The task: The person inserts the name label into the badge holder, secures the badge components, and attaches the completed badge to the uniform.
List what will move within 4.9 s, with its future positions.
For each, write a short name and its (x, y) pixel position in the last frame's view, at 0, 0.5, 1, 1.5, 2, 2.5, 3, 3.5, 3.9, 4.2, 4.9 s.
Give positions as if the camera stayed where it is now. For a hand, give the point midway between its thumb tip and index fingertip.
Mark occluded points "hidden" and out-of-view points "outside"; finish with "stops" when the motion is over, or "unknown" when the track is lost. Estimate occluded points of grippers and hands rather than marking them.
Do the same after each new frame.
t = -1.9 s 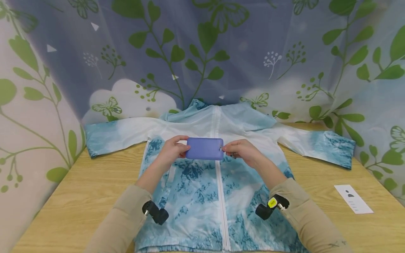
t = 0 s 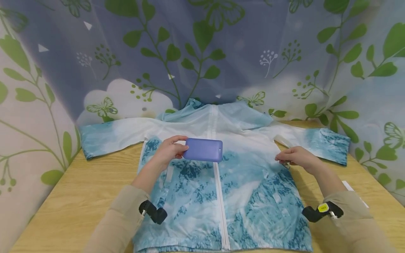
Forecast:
blue badge holder back plate: (202, 150) (204, 151) (204, 152) (203, 150) (204, 149) (206, 148) (207, 147) (209, 147) stops
small metal badge clip: (285, 164) (298, 176) stops
right hand: (272, 156) (283, 169) (282, 167) (278, 153) (267, 146) (249, 141) (225, 143) (222, 147) stops

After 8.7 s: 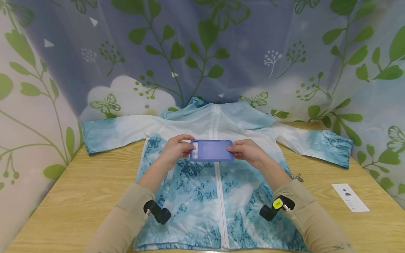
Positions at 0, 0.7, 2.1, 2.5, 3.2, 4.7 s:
blue badge holder back plate: (215, 150) (216, 150) (217, 150) (218, 151) (221, 150) (230, 149)
right hand: (228, 149) (228, 148) (229, 148) (230, 148) (233, 148) (242, 147)

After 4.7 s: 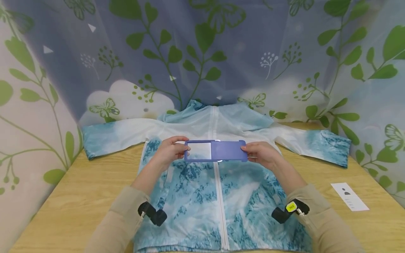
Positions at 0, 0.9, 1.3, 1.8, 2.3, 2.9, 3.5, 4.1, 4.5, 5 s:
blue badge holder back plate: (228, 150) (234, 149) (238, 148) (250, 149) (258, 155) (261, 152) (260, 157) (258, 161) (254, 164) (254, 164)
right hand: (240, 148) (245, 147) (249, 146) (261, 146) (269, 151) (271, 149) (269, 153) (267, 155) (268, 155) (273, 153)

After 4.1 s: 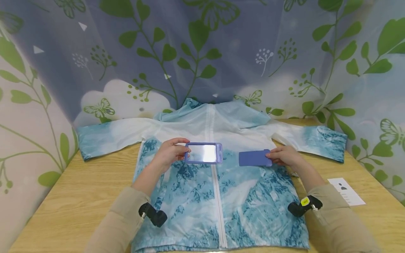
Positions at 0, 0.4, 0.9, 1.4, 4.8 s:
right hand: (263, 152) (265, 153) (270, 151) (282, 148) unknown

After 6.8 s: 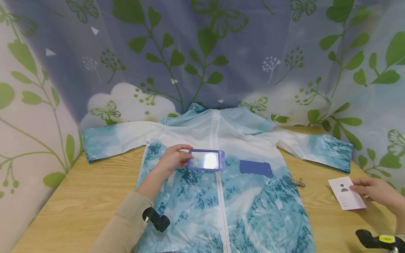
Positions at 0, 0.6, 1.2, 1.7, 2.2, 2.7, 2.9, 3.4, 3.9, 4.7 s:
white printed name card: (347, 193) (333, 181) (318, 174) (304, 166) (289, 161) (277, 167) (272, 162) (262, 161) (250, 159) (235, 162)
right hand: (342, 182) (330, 173) (316, 166) (307, 160) (292, 158) (282, 157) (279, 158) (268, 154) (256, 153) (239, 153)

